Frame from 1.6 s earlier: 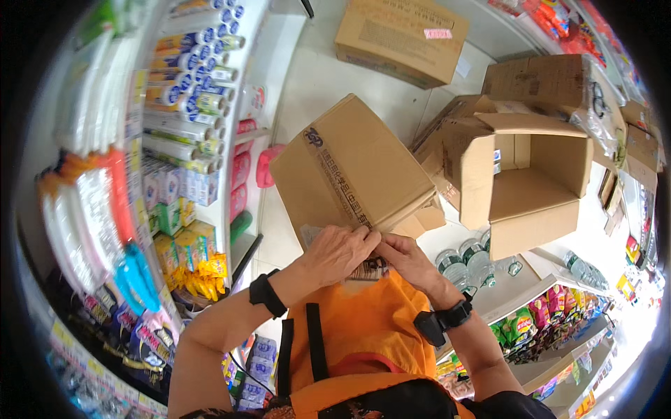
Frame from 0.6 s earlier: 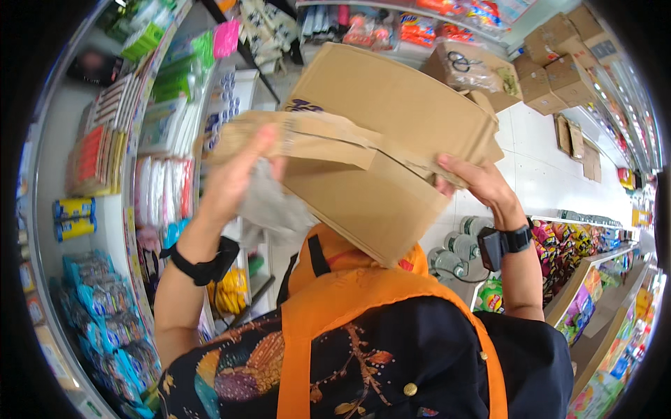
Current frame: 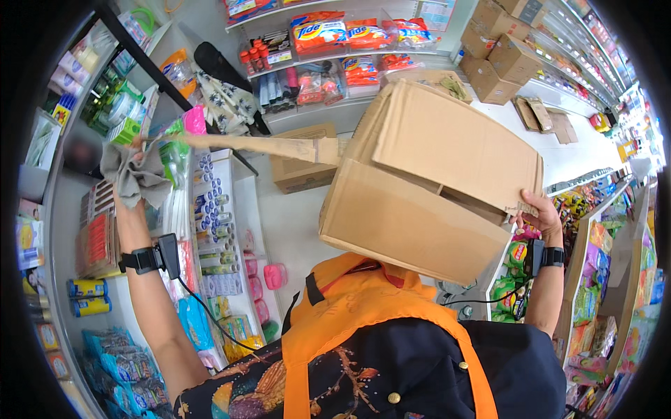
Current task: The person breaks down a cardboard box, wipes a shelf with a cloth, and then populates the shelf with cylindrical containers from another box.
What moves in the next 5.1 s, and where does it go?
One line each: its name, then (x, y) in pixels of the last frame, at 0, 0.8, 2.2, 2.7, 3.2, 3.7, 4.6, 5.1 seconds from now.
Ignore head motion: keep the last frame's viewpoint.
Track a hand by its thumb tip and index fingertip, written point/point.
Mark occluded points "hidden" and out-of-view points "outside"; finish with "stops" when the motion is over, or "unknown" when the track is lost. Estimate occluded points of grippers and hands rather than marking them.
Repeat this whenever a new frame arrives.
taped brown cardboard box: (432, 180) (446, 181) (437, 181) (509, 121) (561, 129) (564, 105) (564, 107) (569, 116)
gray cleaning cloth: (134, 176) hidden (407, 146) (465, 82) (540, 103) (550, 89) (556, 77) (555, 69)
left hand: (119, 140)/(137, 130) (426, 142)/(428, 121) (425, 120)/(442, 115) (474, 65)/(486, 58) (554, 122)/(546, 122) (538, 91)/(535, 87) (566, 85)/(564, 87) (565, 70)/(562, 70)
right hand: (523, 191)/(511, 190) (515, 174)/(495, 165) (434, 197)/(428, 184) (546, 164)/(546, 163) (579, 135)/(579, 131) (591, 102)/(594, 95) (572, 149)/(568, 158) (588, 134)/(585, 136)

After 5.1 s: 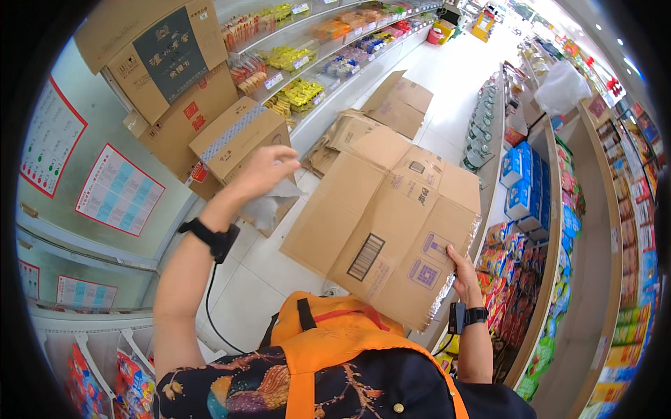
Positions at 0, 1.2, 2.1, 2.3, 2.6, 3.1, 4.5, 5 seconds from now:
taped brown cardboard box: (388, 225) (283, 10) hidden hidden hidden hidden hidden hidden
gray cleaning cloth: (267, 208) hidden hidden hidden outside hidden outside hidden
left hand: (297, 166)/(295, 157) (154, 255)/(147, 254) unknown
right hand: (450, 247)/(446, 241) (313, 2)/outside outside unknown

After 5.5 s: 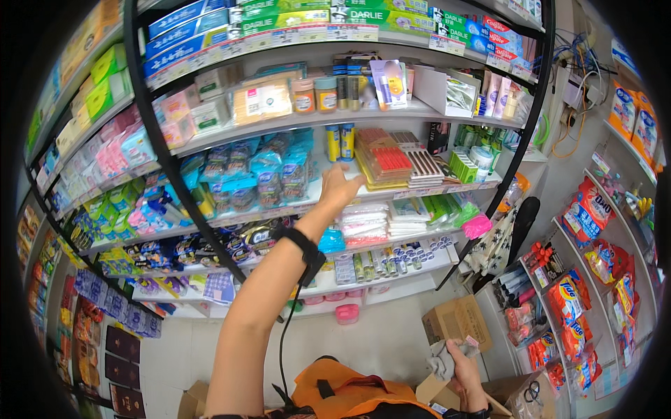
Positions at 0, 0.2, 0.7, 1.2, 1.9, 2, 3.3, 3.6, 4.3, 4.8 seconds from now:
gray cleaning cloth: (443, 359) (446, 351) (441, 308) (456, 290) (446, 263) (446, 261) (350, 193) (347, 185) (393, 175) hidden
bunch of blue rolls with yellow labels: (340, 142) (340, 142) (340, 142) (340, 142) hidden hidden (342, 176) (342, 166) (379, 149) (434, 151)
left hand: (365, 179)/(345, 168) (363, 145)/(336, 134) unknown
right hand: (448, 343)/(446, 345) (453, 335)/(451, 337) (451, 293)/(450, 295) (461, 277)/(459, 279) (451, 251)/(447, 259) (449, 248)/(446, 256) (351, 173)/(342, 183) (349, 166)/(336, 177) (397, 150)/(387, 157) (438, 150)/(440, 152)

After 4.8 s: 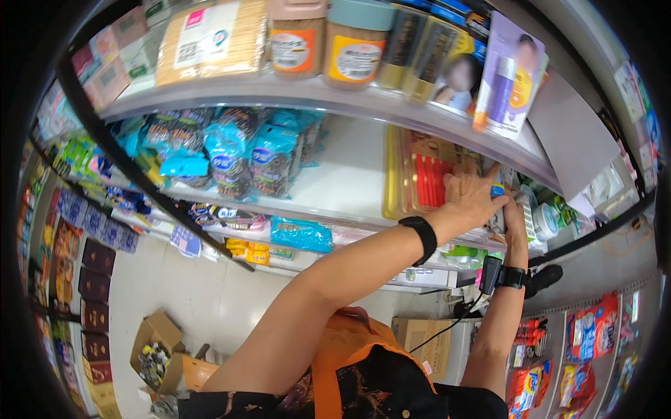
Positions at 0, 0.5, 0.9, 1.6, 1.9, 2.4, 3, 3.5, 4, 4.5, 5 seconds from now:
gray cleaning cloth: hidden hidden hidden (517, 264) (441, 281) (204, 299) (153, 307) (144, 306) (112, 293) (93, 329) (110, 364)
bunch of blue rolls with yellow labels: (499, 189) (490, 182) (485, 188) stops
left hand: (505, 201)/(493, 164) (475, 206)/(470, 176) (406, 190)/(403, 163) (157, 238)/(156, 230) (143, 278)/(144, 271) (133, 365)/(134, 362) (167, 407)/(170, 406) (164, 403)/(168, 402) (154, 383)/(158, 380) (162, 374)/(164, 370) (149, 326)/(152, 316)
right hand: (503, 185)/(501, 184) (511, 186)/(510, 188) (521, 191)/(519, 193) (524, 244)/(520, 241) (448, 255)/(444, 254) (192, 291)/(202, 284) (141, 308)/(150, 303) (135, 310)/(139, 307) (110, 306)/(114, 299) (97, 343)/(96, 338) (119, 371)/(119, 375)

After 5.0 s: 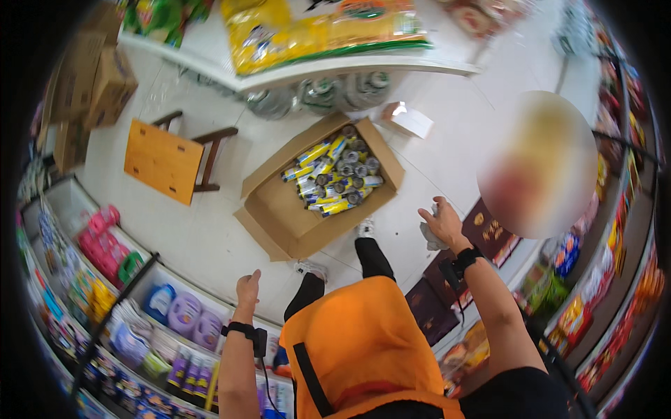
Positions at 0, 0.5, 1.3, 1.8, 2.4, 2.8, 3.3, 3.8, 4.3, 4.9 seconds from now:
gray cleaning cloth: (433, 231) (406, 187) (405, 220) (412, 310) (143, 255) (52, 175) hidden hidden hidden hidden
open cardboard box of yellow rolls: (320, 186) (312, 190) (289, 251) (222, 365) (94, 331) (56, 286) (31, 241) hidden hidden (31, 246)
black roll with yellow label: hidden (315, 148) (282, 203) (194, 298) (64, 262) (40, 234) hidden hidden hidden hidden
left hand: (257, 271)/(254, 279) (291, 241)/(273, 244) (250, 311)/(248, 314) (219, 414)/(219, 413) (128, 405)/(132, 406) (86, 369)/(90, 372) (48, 321)/(49, 321) unknown
right hand: (418, 211)/(433, 199) (386, 179)/(403, 169) (387, 212)/(400, 208) (372, 301)/(400, 288) (119, 245)/(131, 207) (52, 176)/(57, 153) unknown

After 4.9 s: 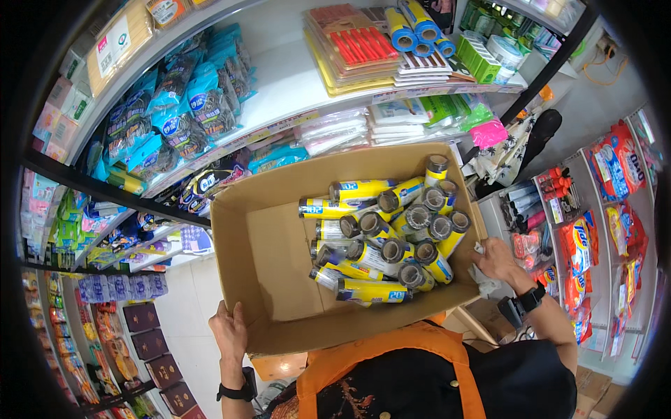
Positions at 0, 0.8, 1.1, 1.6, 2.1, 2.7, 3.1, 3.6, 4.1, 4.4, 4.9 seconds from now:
gray cleaning cloth: (485, 278) (453, 242) (446, 228) (457, 211) (268, 144) (272, 204) (243, 208) stops
open cardboard box of yellow rolls: (349, 248) (328, 218) (324, 210) (328, 213) (310, 195) stops
black roll with yellow label: (362, 190) (335, 160) (333, 150) (341, 152) (312, 132) (339, 152) (295, 171) (272, 184) (268, 141) (271, 116) (270, 105)
left hand: (237, 303)/(235, 306) (228, 263)/(228, 269) (225, 249)/(221, 252) (216, 253)/(213, 260) (303, 178)/(316, 169) (299, 219)/(295, 218) (284, 178)/(297, 185) (262, 175)/(289, 168) (252, 143)/(265, 120) (279, 126)/(260, 104) (270, 108)/(273, 95)
right hand: (471, 255)/(483, 257) (449, 223)/(462, 224) (442, 213)/(457, 216) (443, 209)/(459, 207) (300, 169)/(303, 169) (339, 164)/(322, 149) (334, 186)/(299, 190) (337, 164)/(320, 159) (290, 169)/(275, 151) (299, 177)/(283, 161) (330, 177)/(314, 151)

